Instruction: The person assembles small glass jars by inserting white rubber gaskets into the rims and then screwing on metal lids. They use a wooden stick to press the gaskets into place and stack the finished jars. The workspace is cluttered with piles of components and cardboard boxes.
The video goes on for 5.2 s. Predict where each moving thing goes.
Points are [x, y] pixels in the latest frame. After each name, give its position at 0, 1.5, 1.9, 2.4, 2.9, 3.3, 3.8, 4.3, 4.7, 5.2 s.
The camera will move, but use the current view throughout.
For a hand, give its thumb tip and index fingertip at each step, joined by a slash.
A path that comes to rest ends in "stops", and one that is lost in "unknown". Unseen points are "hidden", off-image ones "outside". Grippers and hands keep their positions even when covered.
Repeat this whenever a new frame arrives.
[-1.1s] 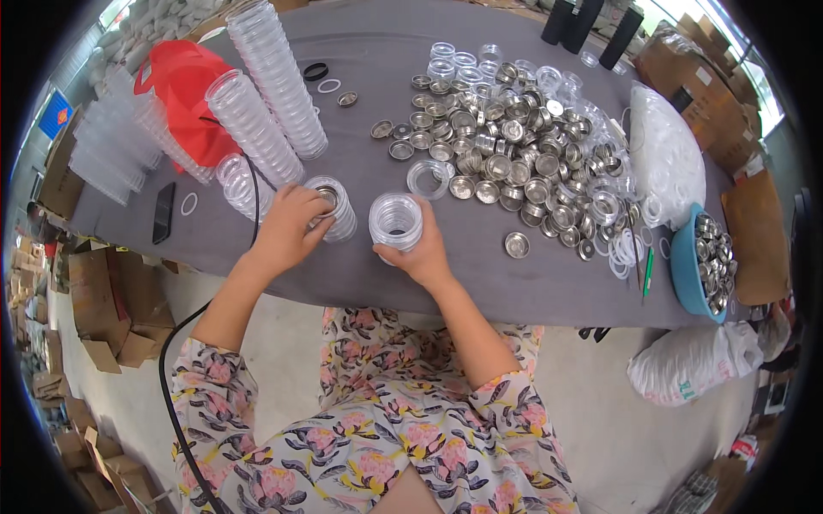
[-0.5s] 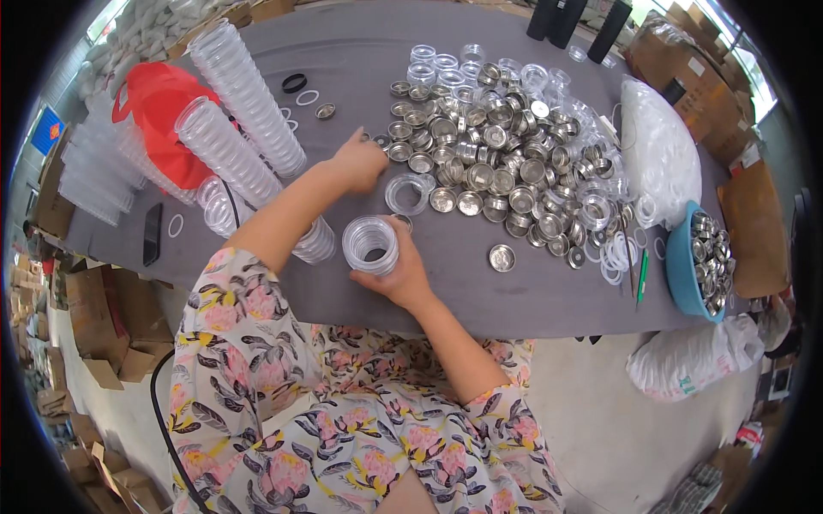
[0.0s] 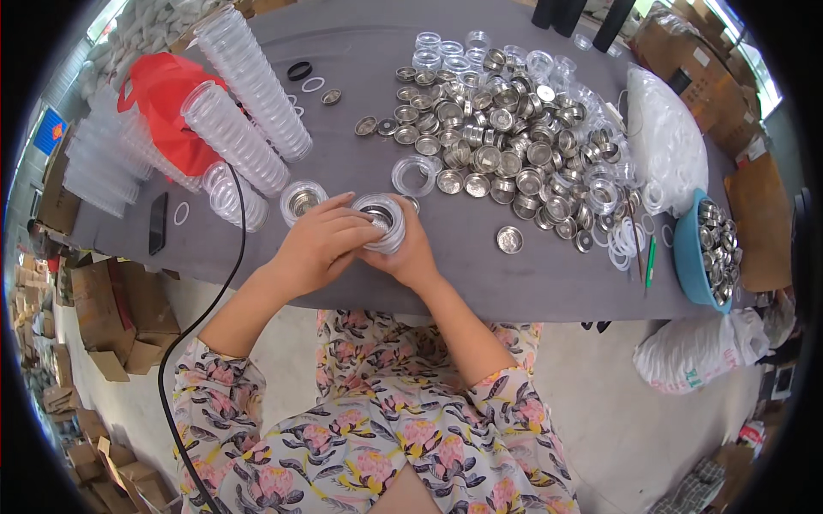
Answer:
clear plastic lid ring: [378, 221] hidden hidden [299, 201] [299, 201] hidden hidden hidden hidden hidden
clear plastic lid ring: hidden [378, 229] [372, 231] [377, 225] [380, 222] [294, 191] stops
round metal cap: [377, 218] hidden hidden [298, 199] [298, 199] hidden hidden hidden hidden hidden
round metal cap: [406, 135] [406, 135] [405, 135] [381, 222] [379, 215] [294, 186] stops
round metal cap: [410, 204] [410, 204] [410, 204] [410, 204] [410, 204] [410, 204] [408, 205] [400, 199] [385, 239] [385, 243]
small clear jar: [414, 176] [402, 169] [397, 165] [404, 159] stops
left hand: [361, 247]/[378, 231] [382, 165]/[397, 156] [372, 161]/[394, 156] [359, 255]/[380, 236] [360, 245]/[375, 229] [289, 212]/[298, 193] [395, 207]/[399, 194] [380, 222]/[397, 208] [373, 273]/[387, 253] [378, 271]/[391, 245]
right hand: [358, 251]/[384, 198] [360, 260]/[386, 204] [355, 260]/[381, 205] [357, 256]/[380, 204] [360, 259]/[386, 202] [361, 257]/[385, 205] [358, 267]/[383, 210] [363, 274]/[390, 219] [368, 270]/[391, 220] [369, 271]/[390, 219]

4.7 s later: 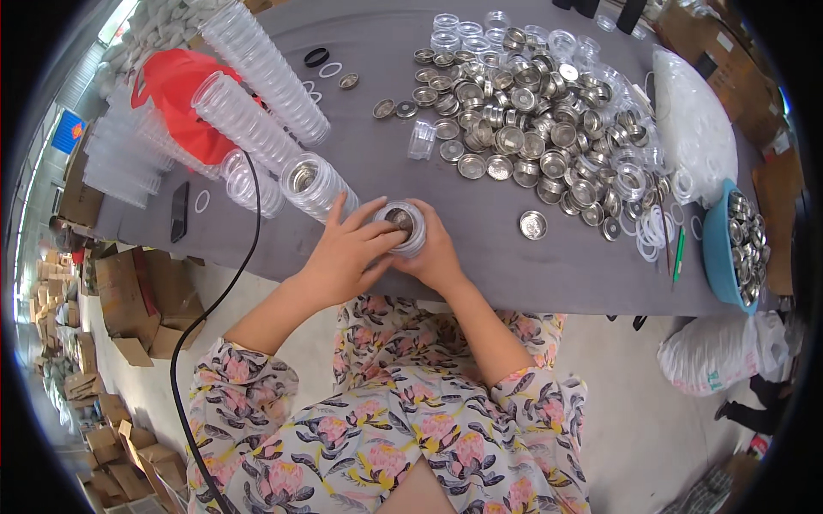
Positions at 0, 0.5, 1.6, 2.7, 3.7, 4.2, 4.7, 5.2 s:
clear plastic lid ring: [400, 227] [400, 229] [293, 173] [293, 176] [293, 176] hidden hidden hidden
clear plastic lid ring: hidden hidden [398, 234] [396, 232] [365, 224] [296, 164] [289, 167] [289, 167]
round metal cap: [399, 224] [399, 229] [293, 169] [291, 174] [291, 174] hidden hidden hidden
round metal cap: [472, 166] [472, 166] [472, 166] [398, 230] [359, 221] [294, 157] [287, 165] [287, 165]
round metal cap: [500, 167] [500, 167] [500, 167] [500, 167] [500, 167] [500, 167] [495, 166] [407, 238]
left hand: [387, 260]/[401, 238] [393, 257]/[406, 231] [297, 198]/[296, 186] [383, 261]/[396, 241] [364, 256]/[368, 234] [308, 191]/[302, 166] [423, 266]/[407, 211] [412, 267]/[408, 231]
right hand: [384, 257]/[407, 204] [385, 257]/[406, 204] [382, 262]/[403, 207] [384, 261]/[406, 201] [393, 261]/[413, 209] [403, 262]/[426, 208] [490, 186]/[490, 176] [434, 253]/[424, 229]

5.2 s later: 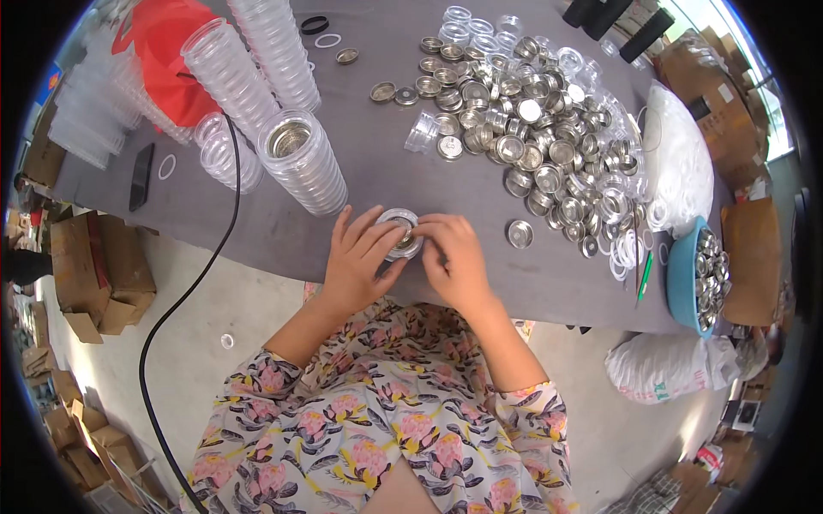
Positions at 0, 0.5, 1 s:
clear plastic lid ring: [399, 234] [398, 236] [371, 224]
round metal cap: [403, 234] [400, 233] [370, 221]
left hand: [397, 263]/[402, 226] [394, 265]/[405, 238] [370, 253]/[369, 238]
right hand: [424, 251]/[418, 225] [401, 270]/[423, 211] [391, 258]/[422, 209]

